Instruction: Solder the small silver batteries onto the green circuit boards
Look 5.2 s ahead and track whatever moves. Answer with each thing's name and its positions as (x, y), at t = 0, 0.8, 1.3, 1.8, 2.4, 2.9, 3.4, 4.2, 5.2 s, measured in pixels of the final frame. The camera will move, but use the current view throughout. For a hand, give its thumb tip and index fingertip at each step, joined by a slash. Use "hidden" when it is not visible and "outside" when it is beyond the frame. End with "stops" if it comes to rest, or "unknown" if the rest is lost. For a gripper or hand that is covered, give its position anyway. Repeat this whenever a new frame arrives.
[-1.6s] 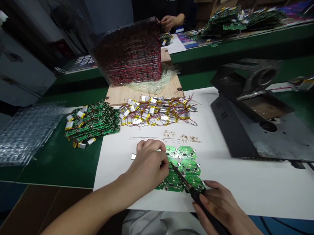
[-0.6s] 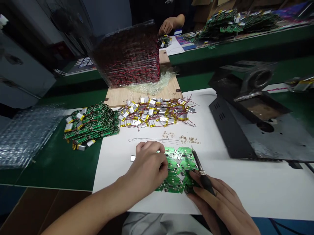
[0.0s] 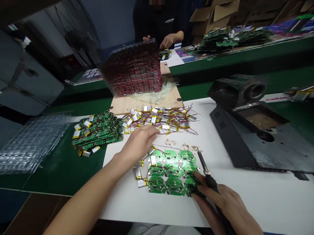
black soldering iron: (212, 185) (217, 187) (203, 178) (223, 181) (207, 191) (209, 186) (203, 190) (203, 190) (220, 182)
green circuit board panel: (173, 172) (175, 173) (172, 171) (172, 171) (172, 171) (172, 171) (172, 171) (172, 171) (175, 180)
small silver battery: hidden hidden (172, 184) (192, 193) (177, 219) hidden hidden hidden hidden
left hand: (155, 138)/(162, 139) (170, 159)/(167, 163) (174, 167)/(172, 167) (176, 180)/(181, 173) (170, 192)/(172, 198) (180, 194)/(177, 200) (181, 197)/(178, 204) (167, 189)/(171, 197) (154, 179)/(160, 182)
right hand: (200, 195)/(194, 184) (203, 190)/(197, 179) (178, 183)/(186, 183) (199, 191)/(216, 184) (186, 216)/(202, 207) (188, 194)/(198, 196) (182, 198)/(178, 204) (187, 188)/(193, 199) (205, 175)/(203, 169)

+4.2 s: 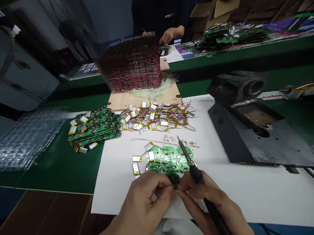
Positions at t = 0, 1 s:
black soldering iron: (201, 184) (218, 177)
green circuit board panel: (171, 166) (174, 175)
left hand: (166, 184)/(170, 191) (152, 174)/(158, 177)
right hand: (185, 183)/(191, 192) (203, 170)/(201, 164)

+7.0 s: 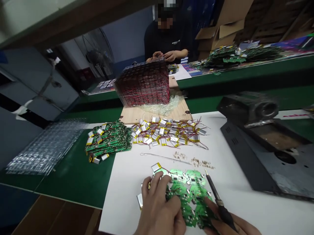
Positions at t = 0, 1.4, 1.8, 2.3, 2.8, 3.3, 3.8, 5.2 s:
black soldering iron: hidden hidden (234, 201) (229, 197) (230, 199) (227, 204) (230, 201) hidden
left hand: (172, 208)/(177, 211) (180, 171)/(185, 175) (190, 178)/(194, 183) (189, 175)/(191, 183) (193, 186)/(198, 193) (193, 191)/(196, 192) (193, 185)/(193, 191) (170, 167)/(174, 173)

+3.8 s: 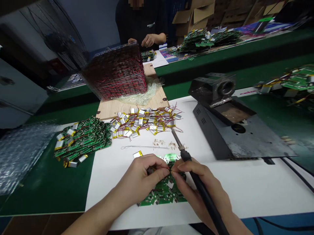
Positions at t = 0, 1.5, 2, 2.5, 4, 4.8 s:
black soldering iron: (195, 176) hidden (213, 175) (219, 180) (206, 193) (210, 186)
left hand: (167, 168)/(167, 174) (147, 157)/(150, 161) (157, 160)/(160, 165) (162, 160)/(166, 165) (164, 158)/(169, 163) (164, 158)/(168, 164)

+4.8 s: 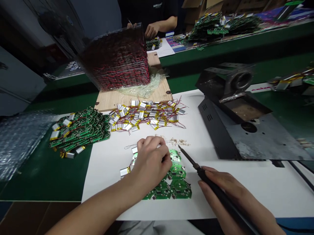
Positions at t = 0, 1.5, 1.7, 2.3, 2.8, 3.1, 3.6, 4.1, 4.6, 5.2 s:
black soldering iron: (212, 185) (211, 186) (210, 186) (216, 186) (202, 178) (202, 178) (205, 179) (213, 180) (215, 180) (198, 182)
left hand: (163, 154)/(168, 160) (163, 150)/(164, 160) (164, 150)/(164, 161) (163, 150)/(163, 161) (164, 151)/(164, 161) (158, 143)/(160, 151) (156, 129)/(157, 134) (161, 156)/(167, 153) (165, 167)/(173, 150) (157, 163)/(162, 167)
right hand: (206, 183)/(202, 172) (206, 186)/(197, 174) (206, 186)/(196, 174) (209, 189)/(203, 174) (186, 187)/(184, 184) (187, 186)/(184, 182) (190, 188)/(186, 183) (193, 188)/(193, 178) (197, 175)/(193, 167) (184, 184)/(179, 176)

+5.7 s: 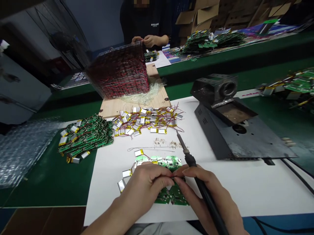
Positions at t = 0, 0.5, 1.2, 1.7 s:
black soldering iron: (199, 181) (200, 182) (208, 181) (202, 185)
left hand: (170, 178)/(176, 183) (167, 179)/(171, 187) (160, 174)/(164, 179) (171, 182)/(176, 187)
right hand: (181, 176)/(183, 173) (186, 179)/(182, 171) (198, 175)/(191, 162) (182, 184)/(188, 182)

